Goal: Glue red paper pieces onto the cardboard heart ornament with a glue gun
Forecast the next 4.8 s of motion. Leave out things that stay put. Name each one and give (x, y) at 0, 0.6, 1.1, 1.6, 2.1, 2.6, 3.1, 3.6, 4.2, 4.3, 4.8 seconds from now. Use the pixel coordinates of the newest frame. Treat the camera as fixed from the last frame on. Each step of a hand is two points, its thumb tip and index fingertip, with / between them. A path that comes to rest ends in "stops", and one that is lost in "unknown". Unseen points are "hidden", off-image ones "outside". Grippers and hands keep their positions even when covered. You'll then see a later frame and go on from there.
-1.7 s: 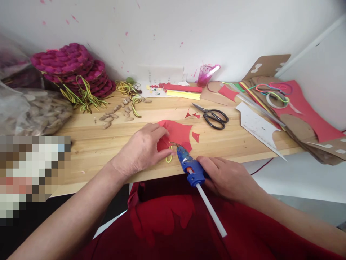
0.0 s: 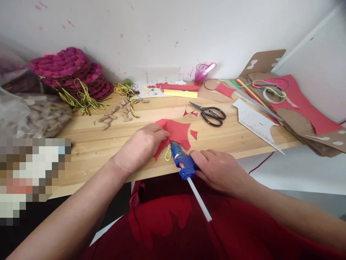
blue hot glue gun: (183, 162) (186, 161) (193, 164) (205, 157) (208, 137) (202, 119) (197, 122) (203, 121) stops
left hand: (165, 138)/(170, 138) (166, 139)/(171, 139) (164, 138)/(170, 140) (162, 139)/(171, 142) (159, 136)/(167, 132) (169, 143)/(169, 135) (167, 148)/(174, 147) (169, 148)/(178, 144) (168, 152)/(177, 147) stops
right hand: (192, 165)/(194, 161) (195, 168)/(195, 161) (199, 169)/(202, 167) (202, 167)/(203, 166) (206, 145)/(204, 155) (200, 120)/(192, 133) (195, 122)/(187, 135) (201, 121)/(194, 134) (202, 120)/(195, 132) (202, 120)/(195, 131) (200, 121)/(192, 130)

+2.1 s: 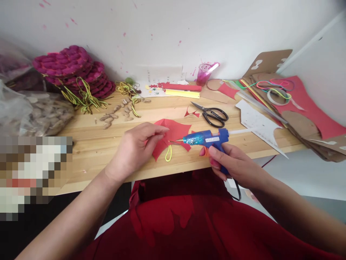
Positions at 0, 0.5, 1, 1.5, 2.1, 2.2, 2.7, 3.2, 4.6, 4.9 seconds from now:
blue hot glue gun: (210, 139) (204, 120) (198, 124) (205, 122) (205, 120) (206, 120) (204, 120) (204, 121) (207, 121) (207, 120)
left hand: (160, 136)/(168, 133) (170, 144)/(170, 136) (167, 149)/(174, 148) (169, 149)/(179, 145) (169, 153)/(178, 148) (169, 153)/(179, 148) (170, 154)/(180, 149) (172, 153)/(181, 149) (168, 156)/(182, 143) (167, 157)/(183, 143)
right hand: (207, 147)/(205, 157) (202, 121)/(193, 135) (196, 123)/(188, 137) (202, 122)/(195, 135) (203, 122)/(196, 133) (204, 122)/(196, 133) (202, 122)/(193, 132) (201, 123)/(192, 132) (203, 121)/(195, 132) (204, 121)/(195, 131)

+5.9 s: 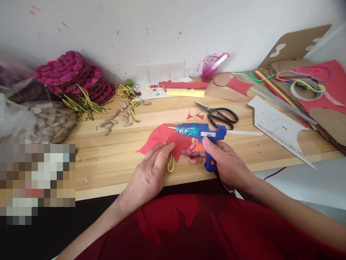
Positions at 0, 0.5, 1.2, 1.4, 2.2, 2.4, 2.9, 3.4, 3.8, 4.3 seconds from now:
blue hot glue gun: (205, 134) (216, 129) (222, 129) (222, 129) (197, 137) (191, 139) (190, 137) (239, 120) (239, 123) (233, 148)
left hand: (158, 163)/(174, 147) (157, 168)/(180, 148) (164, 166)/(182, 150) (166, 166)/(184, 150) (166, 165)/(183, 153) (167, 167)/(183, 154) (165, 166)/(182, 154) (161, 166)/(182, 150) (166, 164)/(184, 152) (180, 157)/(179, 156)
right hand: (201, 137)/(192, 149) (214, 133)/(202, 142) (222, 131)/(209, 141) (222, 131)/(208, 142) (194, 149)/(190, 143) (190, 150)/(184, 139) (191, 144)/(187, 139) (223, 132)/(227, 132) (220, 137)/(222, 135) (222, 164)/(221, 163)

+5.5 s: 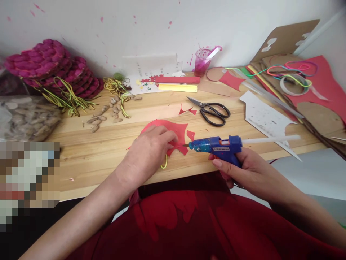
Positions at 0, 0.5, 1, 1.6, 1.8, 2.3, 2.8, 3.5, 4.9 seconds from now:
blue hot glue gun: (218, 147) (215, 147) (206, 146) (206, 144) (207, 145) (210, 146) (218, 142) (227, 139) (200, 137)
left hand: (170, 143)/(175, 144) (168, 143)/(174, 148) (167, 148)/(171, 150) (163, 156)/(174, 147) (161, 157)/(174, 147) (161, 158)/(175, 147) (161, 158)/(174, 147) (157, 164)/(181, 147) (151, 163)/(169, 147)
right hand: (212, 160)/(217, 168) (208, 159)/(215, 166) (201, 158)/(211, 166) (200, 156)/(215, 171) (202, 157)/(218, 174) (205, 158)/(221, 175) (213, 155)/(228, 171) (221, 148)/(221, 157) (194, 148)/(202, 159)

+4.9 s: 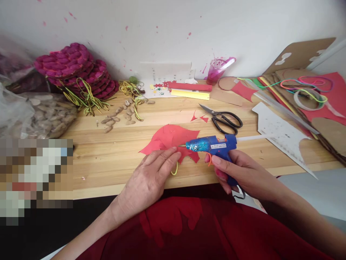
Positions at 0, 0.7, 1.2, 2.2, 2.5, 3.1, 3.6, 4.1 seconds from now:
blue hot glue gun: (215, 147) (214, 146) (214, 146) (213, 143) (211, 143) (206, 136) stops
left hand: (162, 168)/(181, 154) (169, 156)/(174, 135) (167, 157)/(178, 135) (168, 148)/(172, 145) (169, 148)/(172, 146) (172, 150)/(174, 153) (171, 152)/(173, 150) (172, 153)/(176, 153)
right hand: (210, 157)/(215, 169) (209, 156)/(214, 168) (209, 157)/(218, 172) (208, 154)/(216, 166) (206, 154)/(216, 165) (204, 144)/(214, 156) (204, 148)/(215, 158) (203, 150)/(221, 158)

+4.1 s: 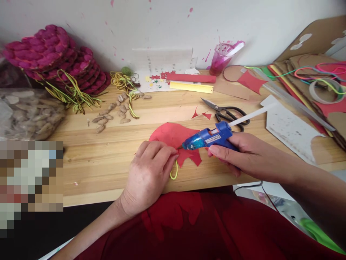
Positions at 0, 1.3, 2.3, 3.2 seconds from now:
blue hot glue gun: (210, 138) (204, 140) (212, 137) (231, 139)
left hand: (172, 155)/(176, 155) (163, 167)/(176, 155) (165, 166)/(175, 151) (159, 157)/(169, 137)
right hand: (206, 153)/(226, 161) (201, 150)/(220, 160) (208, 145)/(214, 161) (231, 147)/(224, 159)

